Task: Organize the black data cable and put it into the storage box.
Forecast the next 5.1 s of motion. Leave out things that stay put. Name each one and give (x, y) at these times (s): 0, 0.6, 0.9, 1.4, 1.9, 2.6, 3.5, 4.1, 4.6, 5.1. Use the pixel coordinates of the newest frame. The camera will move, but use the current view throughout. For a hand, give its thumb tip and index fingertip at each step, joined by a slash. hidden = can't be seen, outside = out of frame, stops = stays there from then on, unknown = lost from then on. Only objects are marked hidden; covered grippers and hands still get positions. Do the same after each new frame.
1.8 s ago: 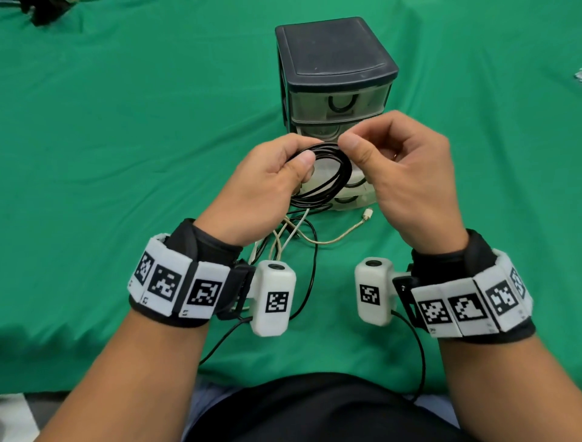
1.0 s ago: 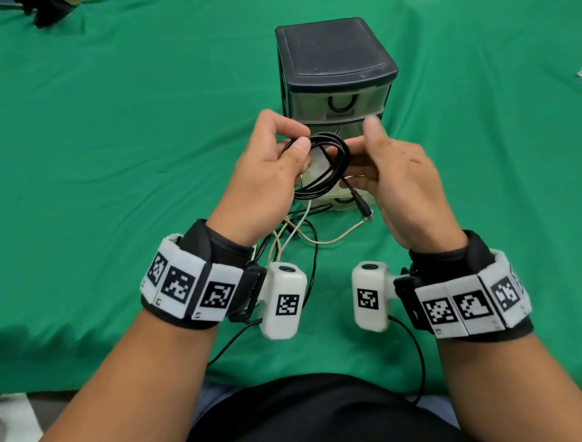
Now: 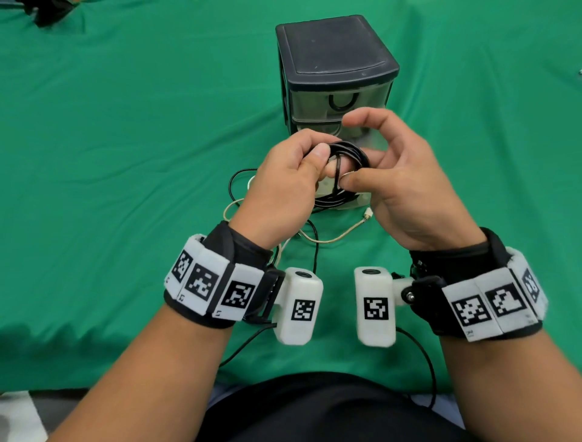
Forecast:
black data cable: (338, 173) (327, 172) (324, 173) (311, 169) (320, 177) (322, 165) (325, 164) (351, 155) (355, 146) (340, 144)
left hand: (325, 143)/(347, 144) (310, 146)/(331, 148) (307, 145)/(326, 148) (293, 141)/(308, 146) (302, 149)/(319, 151) (299, 142)/(321, 149) (308, 136)/(328, 137) (337, 156)/(325, 126) (324, 173)/(330, 162) (326, 176)/(334, 170)
right hand: (341, 187)/(343, 126) (316, 164)/(325, 157) (358, 115)/(317, 138) (330, 184)/(336, 170) (352, 157)/(352, 154) (330, 153)/(334, 143) (333, 190)/(327, 130) (365, 158)/(377, 128) (363, 139)/(369, 135) (368, 124)/(354, 123)

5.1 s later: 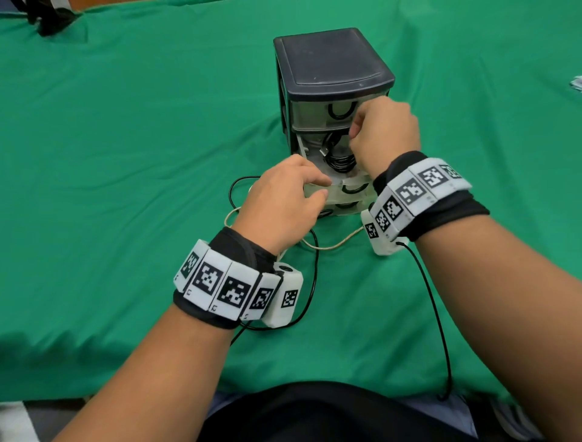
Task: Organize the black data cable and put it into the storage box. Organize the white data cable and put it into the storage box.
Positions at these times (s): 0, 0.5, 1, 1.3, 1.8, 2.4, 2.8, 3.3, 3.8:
black data cable: (338, 152) (337, 142) (339, 142) (341, 141) (342, 145) (338, 143) (342, 138) (339, 142) (335, 147)
left hand: (325, 184)/(333, 178) (322, 184)/(331, 180) (320, 183)/(329, 178) (322, 183)/(330, 177) (319, 183)/(329, 179) (319, 183)/(329, 184) (318, 181)/(332, 177) (290, 194)/(299, 194) (258, 226)/(254, 227)
right hand: (366, 133)/(352, 132) (315, 158)/(355, 154) (342, 165)/(355, 141) (358, 152)/(350, 140) (358, 147)/(354, 143) (362, 144)/(359, 141) (374, 138)/(363, 136) (328, 149)/(323, 156) (290, 227)/(291, 223)

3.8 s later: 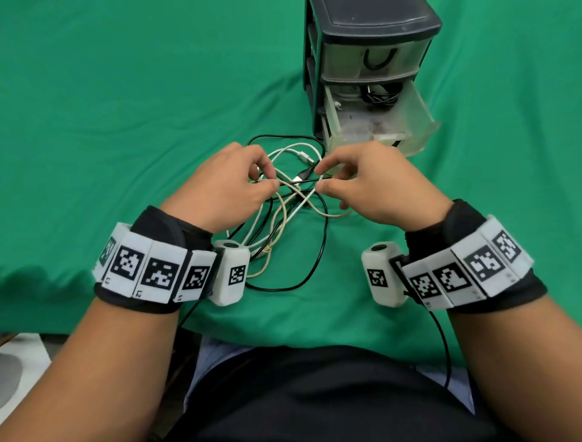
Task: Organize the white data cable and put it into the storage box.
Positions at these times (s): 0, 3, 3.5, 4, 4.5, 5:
white data cable: (291, 182) (256, 168) (318, 80) (373, 65) (310, 112) (334, 91)
left hand: (281, 181)/(276, 181) (191, 54)/(181, 48) (275, 141)/(285, 140) (266, 110)/(280, 92) (327, 111)/(339, 94) (329, 105)/(333, 147)
right hand: (313, 184)/(314, 180) (283, 131)/(291, 163) (390, 17)/(366, 61) (488, 41)/(465, 25) (305, 118)/(313, 91) (362, 70)/(351, 82)

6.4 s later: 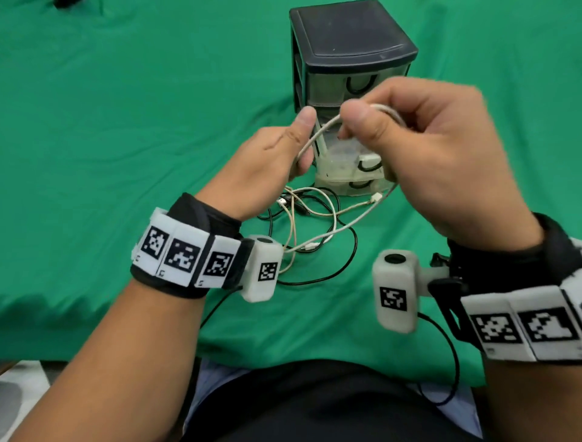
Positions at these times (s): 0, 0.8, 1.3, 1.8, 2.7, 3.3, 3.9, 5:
white data cable: (332, 126) (287, 74) (279, 104) (340, 119) (256, 79) (324, 172) (254, 82) (338, 149)
left hand: (313, 107)/(303, 170) (307, 65)/(322, 105) (302, 103)/(306, 131) (335, 125)/(325, 206) (295, 76)/(298, 90) (324, 127)/(318, 197) (279, 66)/(285, 101) (366, 144)/(347, 203)
right hand: (342, 103)/(343, 132) (300, 158)/(316, 194) (296, 183)/(305, 205) (346, 106)/(343, 122) (298, 166)/(309, 205) (330, 124)/(334, 152) (312, 164)/(319, 197) (338, 112)/(347, 170)

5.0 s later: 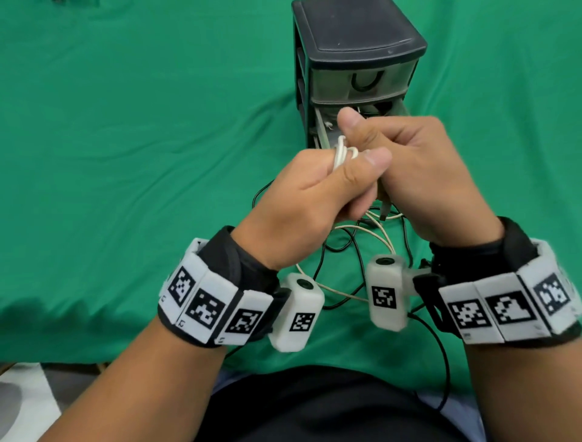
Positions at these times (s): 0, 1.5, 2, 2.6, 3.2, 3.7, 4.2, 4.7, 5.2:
white data cable: (344, 153) (323, 166) (308, 185) (323, 158) (324, 170) (324, 140) (326, 121) (335, 43) (338, 44)
left hand: (374, 149)/(353, 211) (331, 130)/(315, 194) (337, 133)/(316, 196) (317, 116)/(287, 182) (306, 118)/(316, 165) (292, 83)/(306, 126) (296, 63)/(311, 108) outside/(319, 28) outside/(326, 28)
right hand: (344, 113)/(352, 174) (335, 120)/(313, 149) (332, 130)/(321, 136) (313, 141)/(298, 126) (338, 131)/(320, 122) (326, 119)/(324, 125) (348, 143)/(313, 117) (334, 66)/(326, 49) (335, 62)/(346, 5)

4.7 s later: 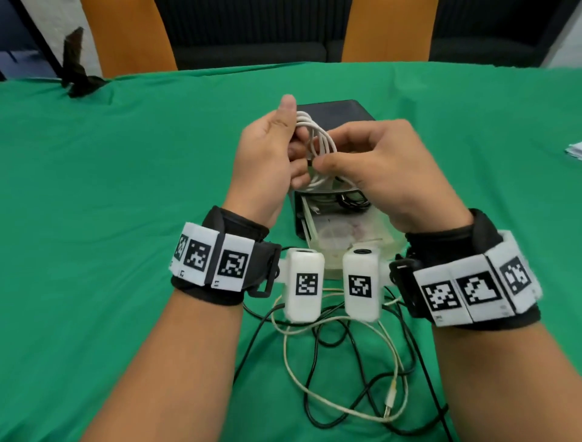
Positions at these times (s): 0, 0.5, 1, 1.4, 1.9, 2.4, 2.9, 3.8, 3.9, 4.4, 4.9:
white data cable: (316, 150) (319, 151) (326, 145) (314, 150) (313, 146) (305, 139) (309, 137) (305, 121) (315, 128) (320, 138) (333, 137)
left hand: (288, 99)/(301, 140) (296, 101)/(308, 139) (311, 96)/(317, 132) (302, 105)/(306, 141) (296, 96)/(301, 134) (287, 94)/(296, 131) (297, 86)/(299, 130) (268, 75)/(287, 104) (280, 81)/(298, 111) (294, 93)/(305, 126) (313, 98)/(321, 130)
right hand: (317, 167)/(308, 154) (318, 165)/(324, 121) (309, 169)/(322, 136) (308, 155)/(312, 144) (320, 145)/(314, 136) (321, 156)/(309, 141) (339, 130)/(330, 121) (339, 129)/(337, 111) (331, 126)/(323, 116) (318, 149)/(310, 146) (299, 176)/(303, 164)

